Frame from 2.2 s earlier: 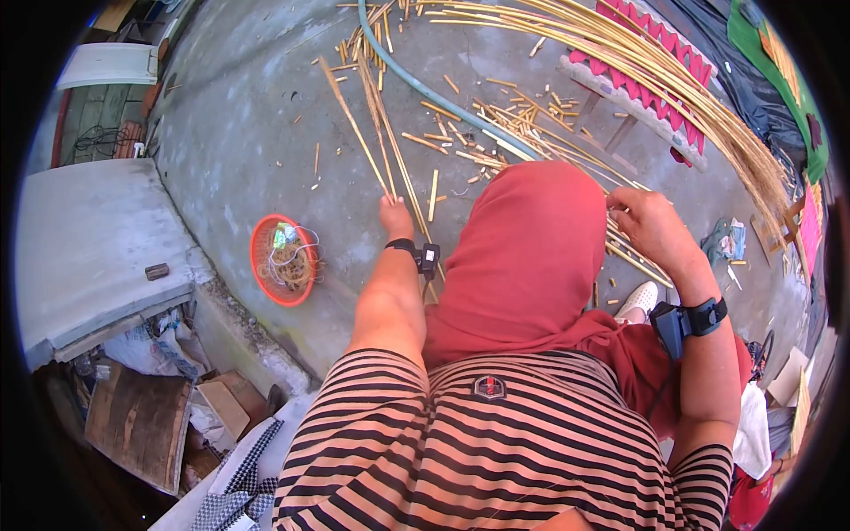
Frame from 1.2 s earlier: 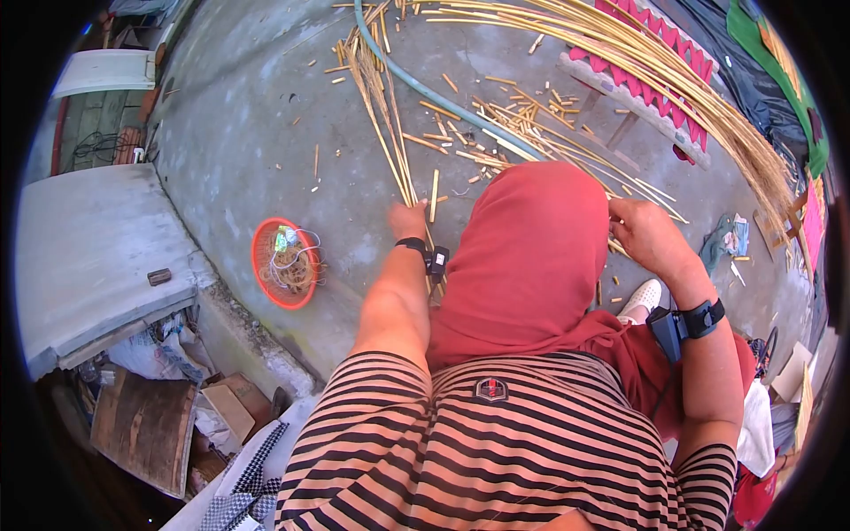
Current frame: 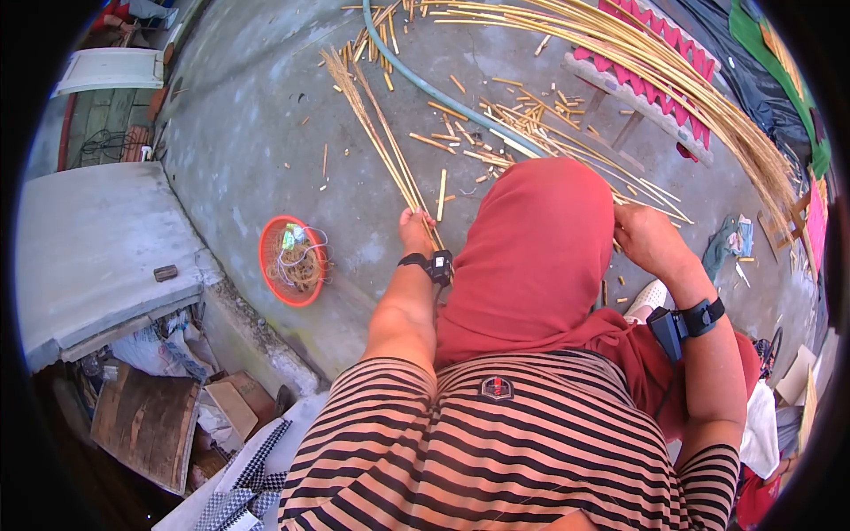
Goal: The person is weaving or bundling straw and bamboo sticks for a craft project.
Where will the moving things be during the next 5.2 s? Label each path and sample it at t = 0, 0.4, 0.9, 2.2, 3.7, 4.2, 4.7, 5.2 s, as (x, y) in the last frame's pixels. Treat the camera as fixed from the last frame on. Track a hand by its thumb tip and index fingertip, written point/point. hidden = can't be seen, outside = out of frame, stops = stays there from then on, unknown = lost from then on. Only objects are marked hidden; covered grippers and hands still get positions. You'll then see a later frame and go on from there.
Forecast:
bunch of tasseled straw stalks: (404, 177) (398, 177) (399, 176) (404, 177) (394, 145) (391, 144) (534, 189) (534, 189)
left hand: (419, 207)/(419, 209) (417, 213)/(418, 215) (419, 209)/(421, 210) (420, 209)/(411, 202) (403, 195)/(397, 185) (409, 192)/(407, 184) (404, 174)/(399, 158) (644, 96)/(658, 80)
right hand: (618, 229)/(611, 219) (615, 231)/(610, 219) (612, 236)/(607, 223) (613, 240)/(607, 229) (604, 235)/(601, 226) (604, 238)/(601, 229) (639, 238)/(639, 224) (674, 261)/(669, 248)

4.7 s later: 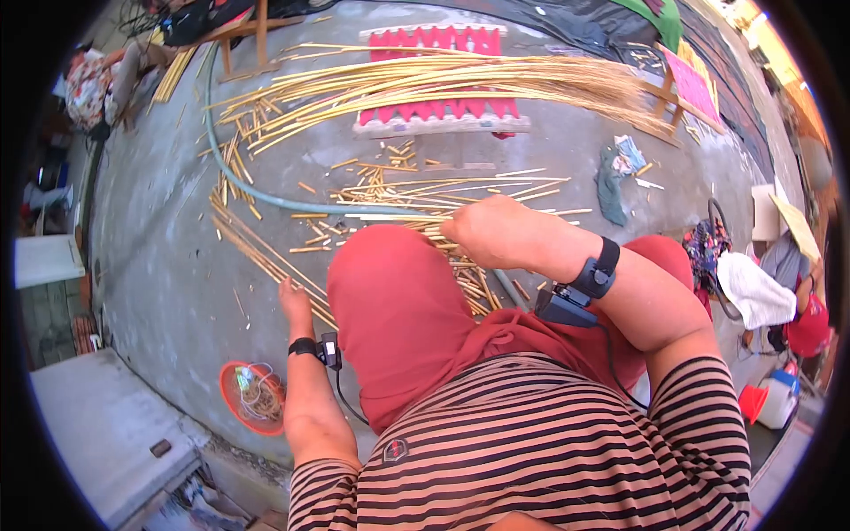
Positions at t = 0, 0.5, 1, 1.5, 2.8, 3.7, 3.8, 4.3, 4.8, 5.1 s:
pair of tasseled straw stalks: hidden hidden hidden (469, 102) (535, 56) (611, 52) (631, 41) (514, 113) (468, 84) (455, 83)
left hand: (297, 287)/(288, 276) (399, 134)/(407, 109) (487, 108)/(485, 100) (492, 112)/(497, 102) (536, 90)/(544, 88) (492, 141)/(503, 132) (529, 122)/(542, 112) (527, 80)/(528, 71) (477, 82)/(482, 76) (452, 70)/(465, 70)
right hand: (468, 249)/(464, 237) (489, 257)/(481, 247) (509, 267)/(510, 246) (520, 275)/(515, 254) (609, 229)/(603, 216) (606, 92)/(573, 83) (645, 67)/(620, 58) (503, 126)/(496, 137) (488, 115)/(471, 135) (488, 136)/(472, 158)

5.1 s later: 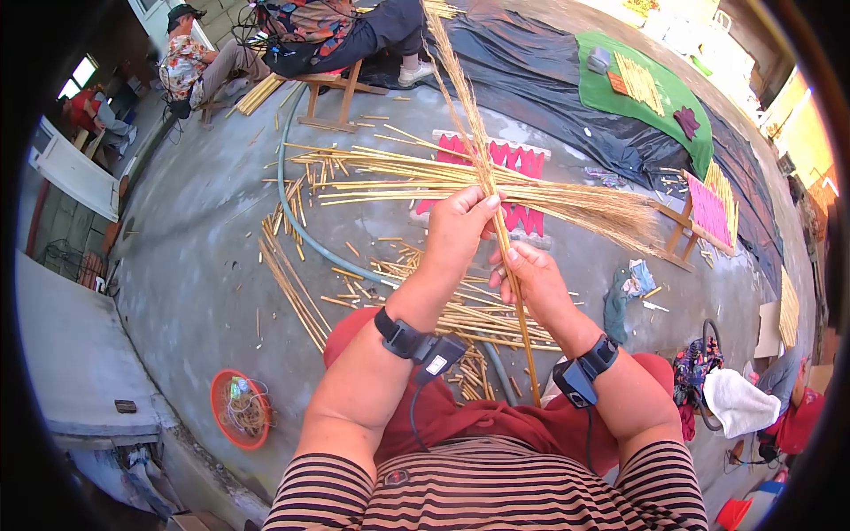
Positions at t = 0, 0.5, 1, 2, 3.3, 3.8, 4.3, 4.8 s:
pair of tasseled straw stalks: (494, 206) (503, 239) (502, 257) (510, 187) (497, 332) (508, 344) (518, 348) (511, 321)
left hand: (494, 197)/(503, 198) (489, 193)/(504, 190) (490, 193)/(504, 189) (511, 201)/(519, 191) (476, 333)/(484, 333) (486, 347)/(487, 350) (501, 348)/(504, 348) (509, 330)/(512, 327)
right hand: (508, 249)/(494, 263) (511, 262)/(496, 275) (510, 261)/(493, 276) (527, 236)/(531, 216) (602, 232)/(577, 229) (589, 264)/(582, 271) (603, 252)/(594, 267) (524, 310)/(509, 305)

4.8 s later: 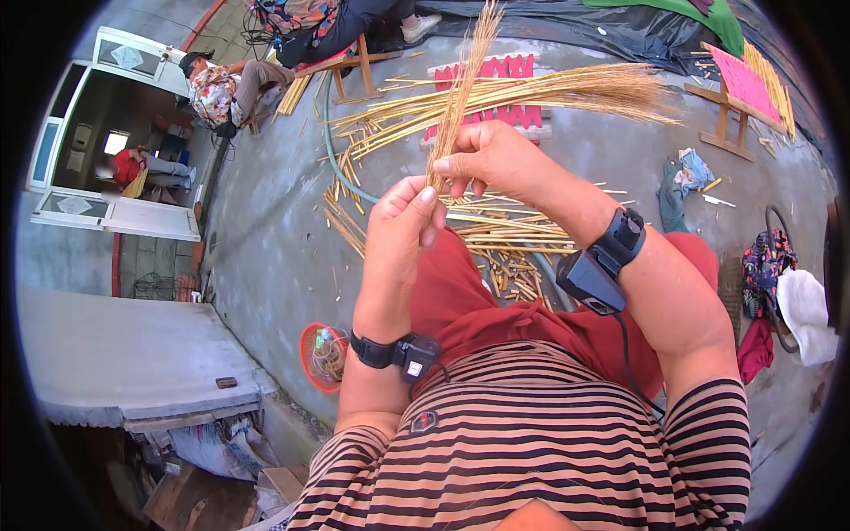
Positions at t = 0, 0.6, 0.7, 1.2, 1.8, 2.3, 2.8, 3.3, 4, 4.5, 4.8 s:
pair of tasseled straw stalks: (434, 179) (422, 191) (420, 190) (409, 187) (405, 188) (389, 196) (419, 188) (391, 203) (385, 195) (409, 214) (385, 239)
left hand: (429, 186)/(443, 187) (425, 202)/(435, 199) (422, 202)/(431, 198) (408, 200)/(417, 195) (407, 205)/(402, 190) (393, 203)/(385, 176) (416, 198)/(422, 197) (394, 207)/(397, 210) (382, 202)/(392, 205) (404, 227)/(413, 230) (381, 251)/(389, 255)
right hand: (437, 165)/(435, 168) (442, 130)/(443, 140) (436, 143)/(441, 154) (427, 145)/(430, 154) (447, 116)/(445, 126) (416, 152)/(418, 166) (421, 167)/(422, 169) (426, 128)/(424, 128) (402, 164)/(403, 153) (430, 138)/(432, 142) (456, 98)/(456, 98)

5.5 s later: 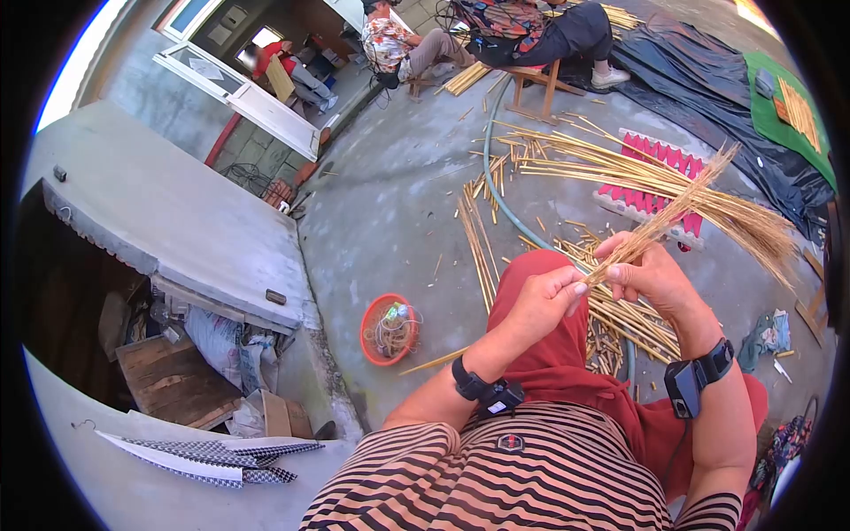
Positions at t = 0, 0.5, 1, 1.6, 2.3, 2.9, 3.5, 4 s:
bunch of tasseled straw stalks: (479, 252) (479, 252) (479, 252) (479, 252) (479, 252) (470, 256) (497, 242) (497, 242)
pair of tasseled straw stalks: (592, 277) (608, 273) (593, 264) (448, 324) (471, 275) (471, 264) (495, 242) (495, 242)
left hand: (584, 285)/(585, 294) (597, 285)/(600, 296) (537, 287)/(536, 298) (449, 330)/(453, 332) (473, 274)/(475, 270) (484, 316)/(475, 304) (494, 334)/(482, 324) (531, 187)/(531, 177)
right hand: (609, 271)/(602, 256) (606, 261)/(611, 266) (633, 237)/(634, 238) (705, 204)/(698, 204) (637, 241)/(637, 245) (632, 241)/(632, 241) (617, 241)/(618, 242) (614, 318)/(616, 307)

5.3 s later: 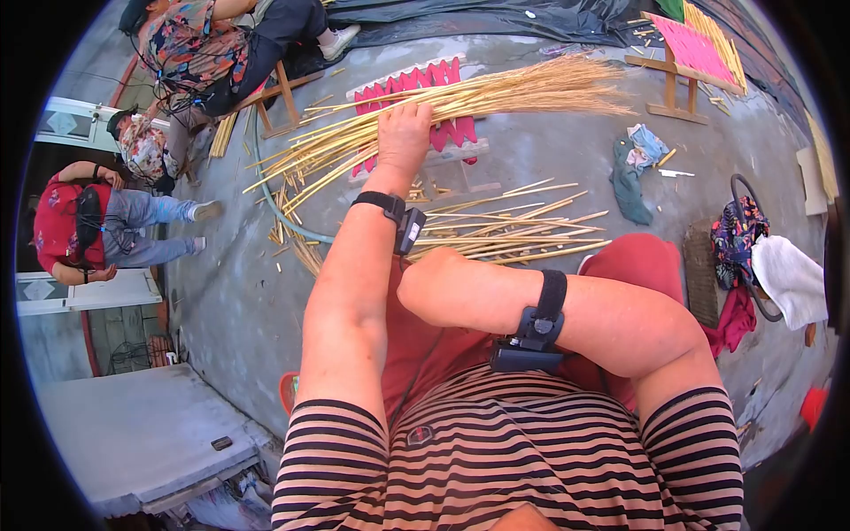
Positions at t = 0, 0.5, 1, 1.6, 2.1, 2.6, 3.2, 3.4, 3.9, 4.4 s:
pair of tasseled straw stalks: (425, 112) (363, 109) (370, 127) (408, 163) (392, 153) (341, 166) (429, 58) (437, 22) (419, 45) (391, 96)
left hand: (425, 119)/(426, 115) (344, 139)/(345, 128) (387, 192)/(382, 169) (433, 218)/(436, 216) (312, 263)/(306, 257) (287, 360)/(292, 357) (336, 255)/(342, 250) (336, 228)/(345, 225) (306, 203)/(346, 194) (301, 192)/(347, 172)
right hand: (440, 308)/(437, 302) (373, 220)/(398, 215) (359, 170)/(357, 167) (394, 203)/(397, 193) outside (421, 43)/(406, 25) (327, 224)/(330, 218) (348, 137)/(353, 141) (338, 145)/(347, 147) (338, 198)/(344, 200)

